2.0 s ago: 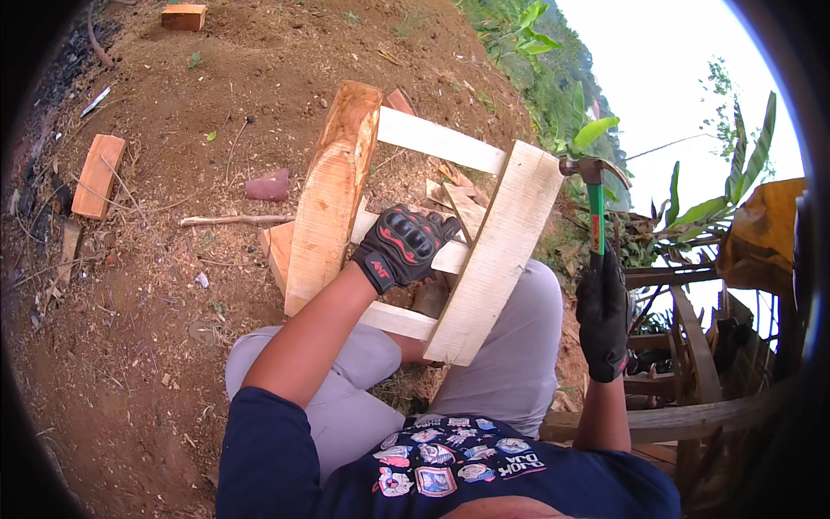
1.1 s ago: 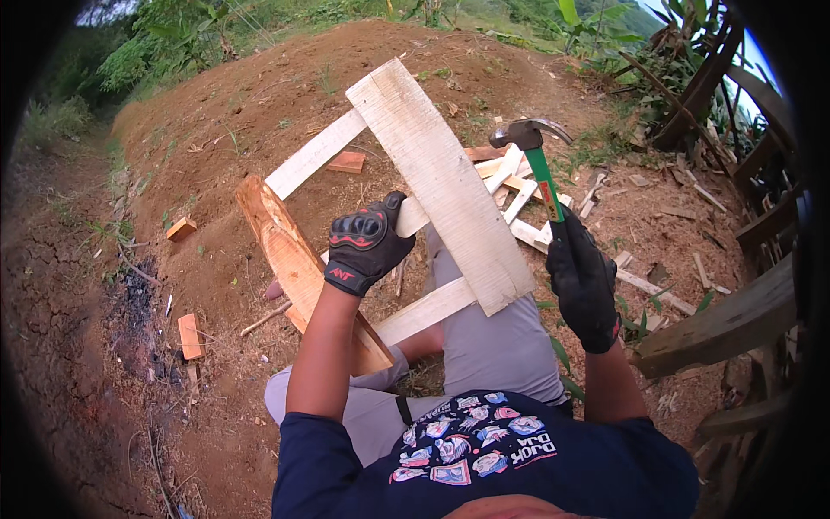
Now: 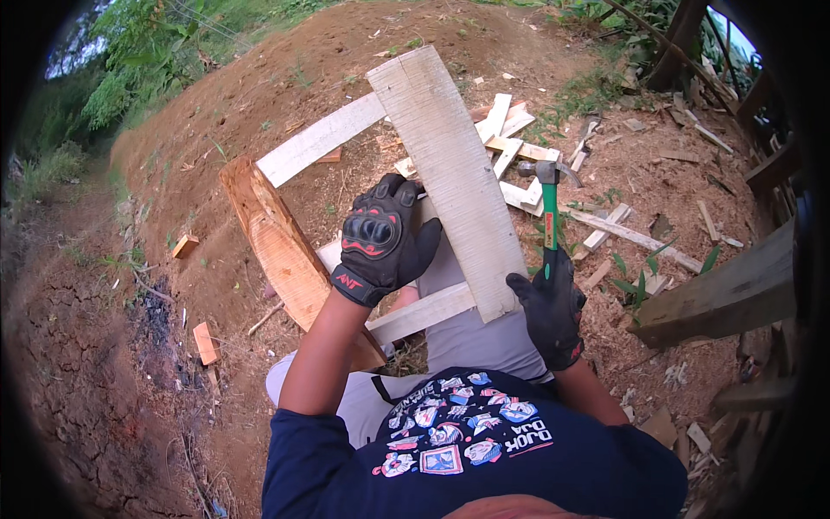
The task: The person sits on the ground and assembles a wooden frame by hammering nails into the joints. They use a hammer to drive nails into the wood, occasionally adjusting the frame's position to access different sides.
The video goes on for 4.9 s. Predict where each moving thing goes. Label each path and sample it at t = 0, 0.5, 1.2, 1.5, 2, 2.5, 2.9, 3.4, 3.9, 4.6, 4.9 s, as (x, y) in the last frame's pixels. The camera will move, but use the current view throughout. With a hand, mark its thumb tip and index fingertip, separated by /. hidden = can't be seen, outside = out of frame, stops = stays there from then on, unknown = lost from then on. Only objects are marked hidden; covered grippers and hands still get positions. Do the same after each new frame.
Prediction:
wooden slatted frame: (383, 214) (378, 233) (380, 234) (372, 237) (368, 238) (365, 238) (381, 233) (383, 236) (377, 235) (371, 236) (389, 224)
green-handled claw hammer: (550, 214) (534, 207) (564, 221) (521, 213) (576, 216) (529, 205) (593, 212) (541, 193) (519, 198) (506, 195) (533, 219)
left hand: (438, 220)/(417, 187) (472, 180)/(470, 165) (484, 180)/(480, 163) (481, 175)/(476, 162) (473, 178)/(456, 127) (410, 167)/(372, 147) (424, 177)/(402, 203) (430, 177)/(409, 203) (425, 176)/(401, 200) (416, 176)/(396, 205) (399, 179)/(384, 220)
right hand: (511, 281)/(550, 251) (536, 273)/(548, 239) (548, 278)/(556, 244) (544, 275)/(552, 241) (566, 279)/(577, 244) (541, 279)/(547, 243) (565, 273)/(577, 239) (552, 263)/(565, 226) (534, 262)/(541, 230) (532, 260)/(537, 223) (539, 262)/(551, 236)

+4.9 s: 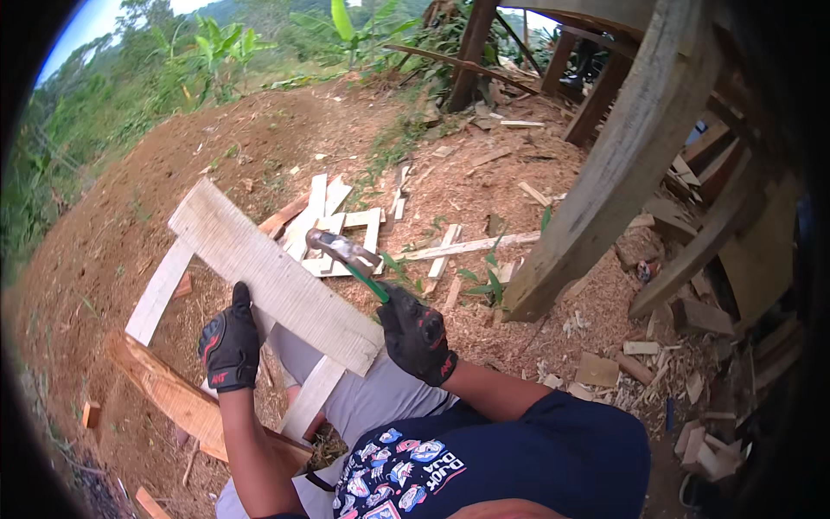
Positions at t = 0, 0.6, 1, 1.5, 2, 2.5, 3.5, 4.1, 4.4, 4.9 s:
wooden slatted frame: (246, 331) (249, 301) (243, 307) (240, 314) (240, 315) (230, 355) (213, 387) (241, 353) (261, 354) (262, 333)
green-handled claw hammer: (363, 276) (342, 262) (332, 263) (327, 263) (328, 265) (336, 268) (324, 283) (382, 233) (366, 192) (334, 176)
left hand: (239, 287)/(242, 329) (226, 313)/(224, 299) (223, 313)/(215, 296) (227, 318)/(212, 310) (232, 319)/(216, 308) (230, 303)/(225, 319) (196, 370)/(207, 374) (269, 275)/(280, 293) (298, 273)/(298, 306) (285, 249)/(289, 271)
right hand: (384, 310)/(385, 284) (359, 304)/(361, 291) (359, 310)/(363, 284) (352, 315)/(349, 293) (352, 315)/(349, 295) (360, 317)/(358, 305) (337, 326)/(336, 323) (384, 291)/(386, 281) (370, 258)/(374, 240) (346, 235)/(352, 220)

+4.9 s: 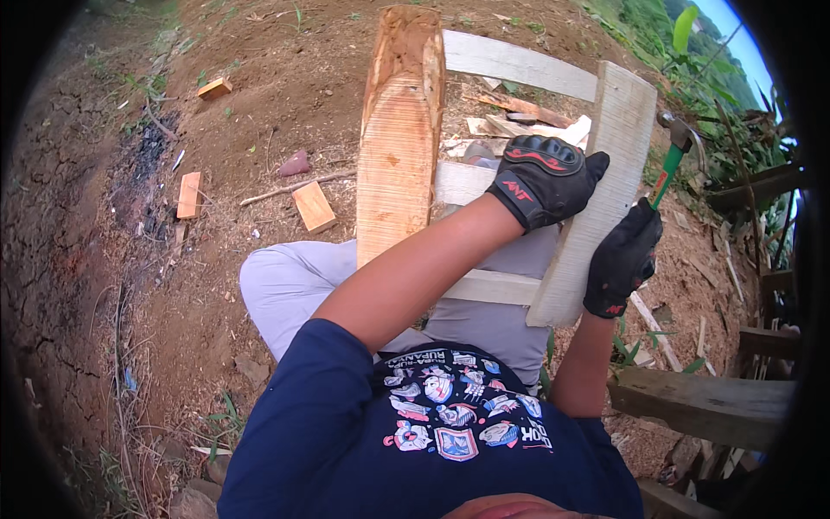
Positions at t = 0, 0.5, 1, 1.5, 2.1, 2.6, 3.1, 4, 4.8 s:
wooden slatted frame: (493, 184) (542, 189) (581, 198) (582, 204) (573, 205) hidden hidden hidden hidden
green-handled claw hammer: (670, 166) (693, 171) (695, 187) (697, 188) (690, 184) hidden hidden hidden hidden
left hand: (600, 163)/(569, 174) (340, 196)/(321, 175) (218, 287)/(216, 280) (225, 281)/(220, 283) (210, 286)/(206, 285) (203, 290)/(203, 284) (200, 295)/(199, 286) (207, 258)/(198, 246) (208, 291)/(210, 287)
right hand: (636, 210)/(643, 204) (652, 211)/(664, 203) (664, 222)/(668, 208) stops

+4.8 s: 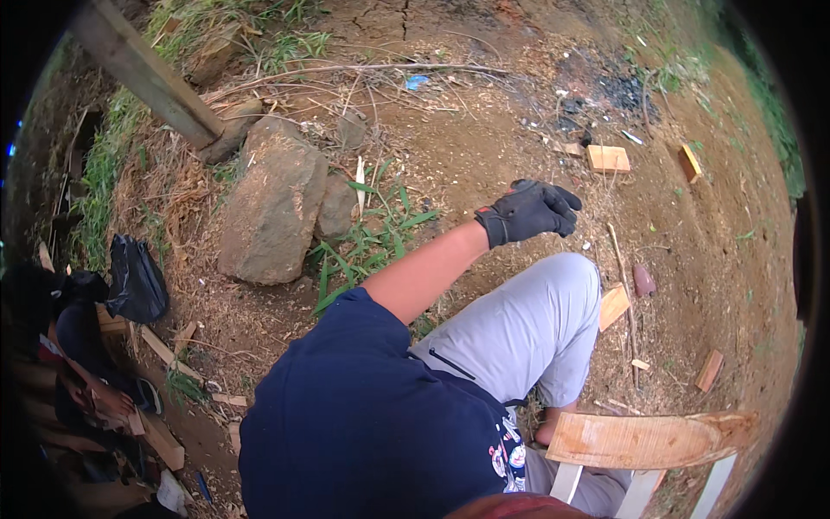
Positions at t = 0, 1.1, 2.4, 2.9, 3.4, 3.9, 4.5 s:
wooden slatted frame: hidden (606, 492) (600, 510) (612, 502) (612, 505) (611, 505) (602, 496)
left hand: (567, 231)/(568, 230) (668, 370)/(669, 366) (584, 284)/(597, 265) (541, 286)/(549, 279) (528, 274)/(549, 289) (542, 280)/(558, 298) (533, 265)/(545, 278)

